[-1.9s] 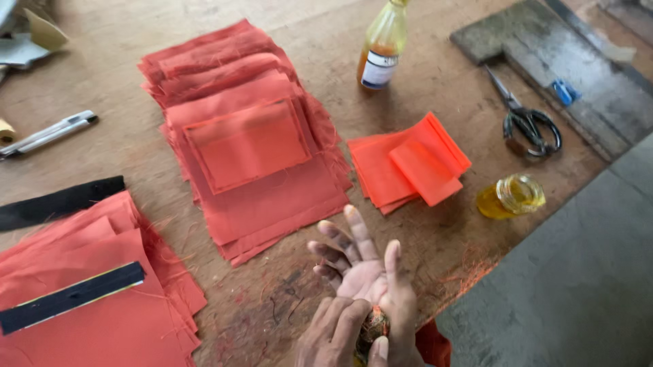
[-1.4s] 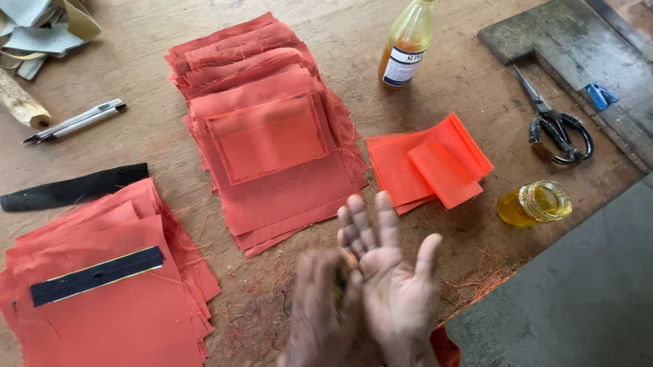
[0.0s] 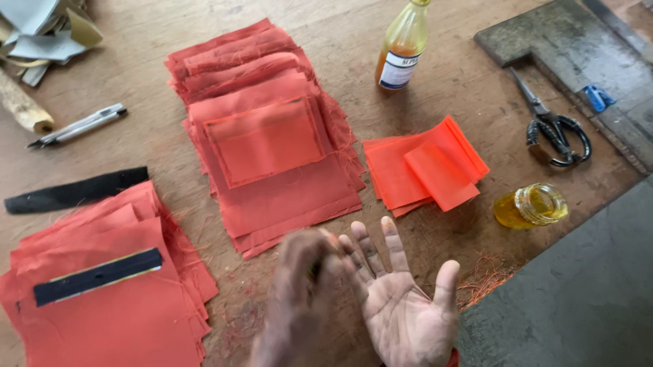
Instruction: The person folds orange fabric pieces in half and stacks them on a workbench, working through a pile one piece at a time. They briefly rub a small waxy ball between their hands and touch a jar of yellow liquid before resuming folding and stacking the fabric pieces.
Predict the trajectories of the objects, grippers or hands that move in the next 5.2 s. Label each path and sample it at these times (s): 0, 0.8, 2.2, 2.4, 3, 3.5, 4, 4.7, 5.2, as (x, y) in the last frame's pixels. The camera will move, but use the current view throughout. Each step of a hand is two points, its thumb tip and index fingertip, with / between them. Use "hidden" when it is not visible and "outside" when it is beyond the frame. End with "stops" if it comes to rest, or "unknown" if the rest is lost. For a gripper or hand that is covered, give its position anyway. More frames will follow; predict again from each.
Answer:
small waxy ball on a crusted yellow lid: (322, 261) (342, 259) (365, 267) (370, 280) (357, 266) (369, 266) (377, 127) (372, 115) (372, 115)
orange fabric piece: (441, 175) (441, 175) (441, 175) (441, 175) (441, 175) (441, 175) (441, 175) (442, 177) (416, 216)
left hand: (337, 254)/(327, 231) (346, 268)/(340, 243) (354, 261)/(347, 225) (347, 266)/(345, 215) (345, 258)/(329, 213) (370, 270)/(358, 229) (383, 109)/(391, 82) (438, 151)/(429, 143) (431, 181)/(420, 173)
right hand: (467, 260)/(384, 217) (486, 301)/(407, 226) (348, 276)/(364, 231) (379, 270)/(415, 200) (341, 280)/(385, 211) (348, 271)/(405, 201) (401, 253)/(450, 192) (455, 191)/(503, 135) (462, 266)/(496, 232)

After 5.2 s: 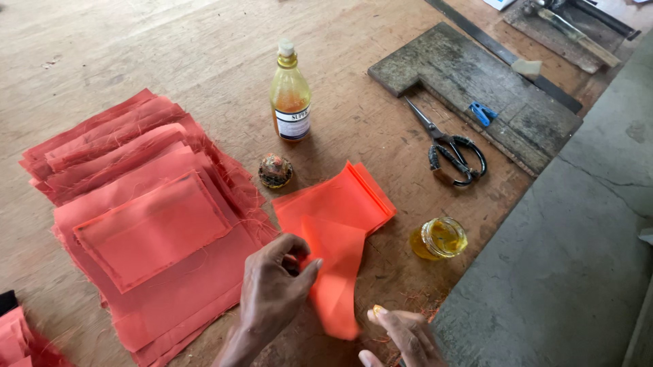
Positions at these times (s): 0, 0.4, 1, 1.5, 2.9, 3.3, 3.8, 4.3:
orange fabric piece: (333, 275) (341, 284) (379, 316) (378, 321) (381, 344) (380, 341) stops
small glass jar of yellow liquid: (439, 240) (440, 240) (427, 252) stops
left hand: (316, 263)/(305, 256) (340, 323)/(353, 290) (369, 324)/(380, 300) (369, 322)/(378, 304) outside/(400, 323) (390, 366)/(398, 317) (392, 361)/(401, 310) (382, 356)/(398, 308)
right hand: (365, 347)/(387, 306) (431, 258)/(500, 206) (455, 295)/(444, 244) (449, 277)/(438, 253) outside/(534, 366) outside/(463, 334) outside/(466, 330) outside/(440, 343)

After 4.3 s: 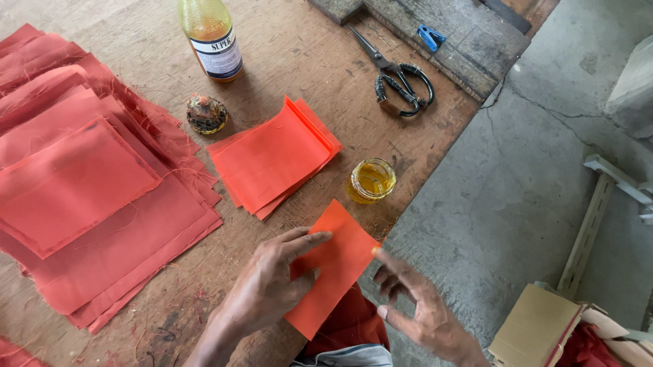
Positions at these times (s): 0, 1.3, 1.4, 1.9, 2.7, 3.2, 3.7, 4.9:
orange fabric piece: (326, 268) (309, 275) (307, 276) (301, 271) (307, 262) (312, 270) (312, 271) (308, 308)
left hand: (310, 277)/(327, 231) (299, 281)/(313, 242) (290, 275)/(311, 242) (286, 262)/(297, 242) (289, 251)/(299, 233) (295, 256)/(304, 239) (296, 258)/(304, 241) (339, 263)/(335, 260)
right hand: (381, 313)/(375, 261) (358, 349)/(323, 315) (349, 360)/(318, 324) (329, 347)/(311, 334) (370, 206)/(365, 180) (446, 293)/(482, 227) (364, 335)/(355, 271) outside/(306, 338)

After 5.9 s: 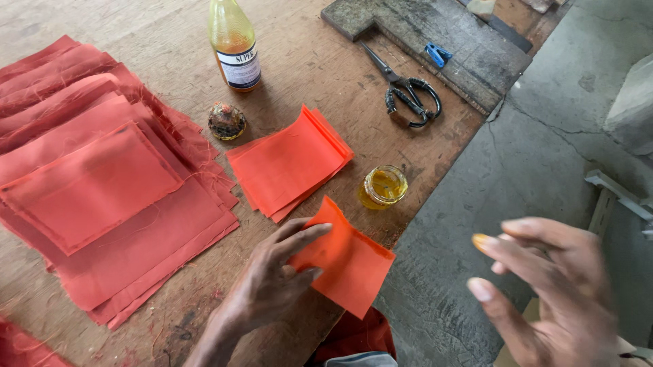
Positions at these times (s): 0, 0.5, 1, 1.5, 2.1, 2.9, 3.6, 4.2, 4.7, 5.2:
orange fabric piece: (341, 259) (332, 244) (331, 245) (332, 248) (334, 246) (328, 247) (330, 247) (281, 264) (273, 233) (350, 256)
left hand: (314, 274)/(328, 224) (301, 253)/(316, 209) (308, 256)/(315, 211) (306, 257)/(315, 210) (307, 252)/(318, 206) (302, 251)/(313, 208) (304, 238)/(310, 218) (237, 307)/(256, 255) (253, 258)/(255, 209) (328, 308)/(313, 262)
right hand: (477, 285)/(488, 253) (400, 227)/(387, 183) (403, 213)/(380, 189) (483, 256)/(529, 199) (392, 321)/(385, 264) (387, 318)/(359, 293) (382, 329)/(354, 309) (392, 223)/(379, 187) (410, 201)/(398, 176) (543, 292)/(621, 234)

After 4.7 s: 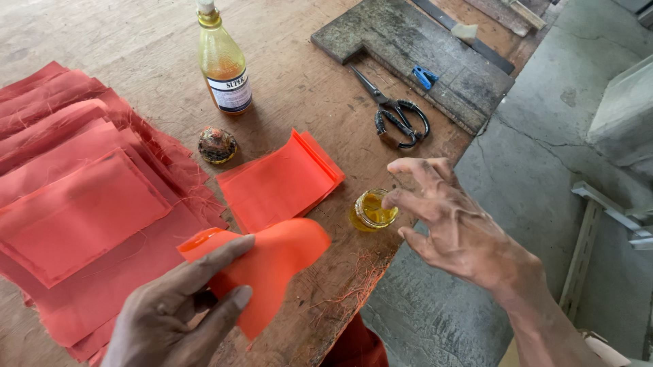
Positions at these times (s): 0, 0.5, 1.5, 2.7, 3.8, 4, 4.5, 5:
orange fabric piece: (261, 269) (341, 288) (349, 297) (324, 309) (318, 306) (317, 306) (318, 308) (318, 312)
left hand: (241, 297)/(243, 245) (319, 345)/(304, 296) (334, 348)/(317, 300) (304, 356)/(300, 304) (291, 346)/(282, 290) (290, 343)/(282, 292) (293, 348)/(282, 292) (294, 352)/(285, 301)
right hand: (400, 232)/(388, 207) (533, 332)/(606, 277) outside/(483, 308) (382, 359)/(381, 294) (402, 272)/(386, 226) (379, 255)/(366, 215) (414, 251)/(410, 228) outside/(363, 303)

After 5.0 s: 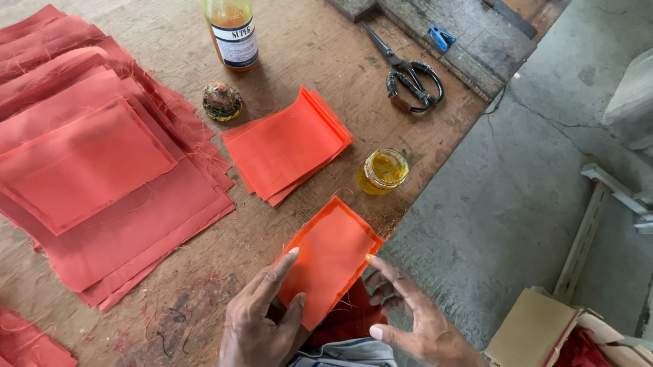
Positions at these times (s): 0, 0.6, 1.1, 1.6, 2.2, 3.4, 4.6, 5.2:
orange fabric piece: (324, 261) (318, 263) (318, 266) (314, 265) (320, 263) (339, 249) (314, 242) (324, 247)
left hand: (300, 299)/(292, 249) (288, 266)/(272, 229) (312, 235)/(292, 255) (331, 211)/(313, 185) (346, 240)/(345, 205) (318, 233)/(321, 216) (293, 225)/(288, 221) (303, 230)/(298, 233)
right hand: (370, 330)/(370, 256) (348, 353)/(328, 312) outside/(316, 325) (391, 300)/(358, 266) (381, 307)/(357, 288) (427, 193)/(405, 165) (375, 315)/(376, 249) (406, 318)/(416, 254)

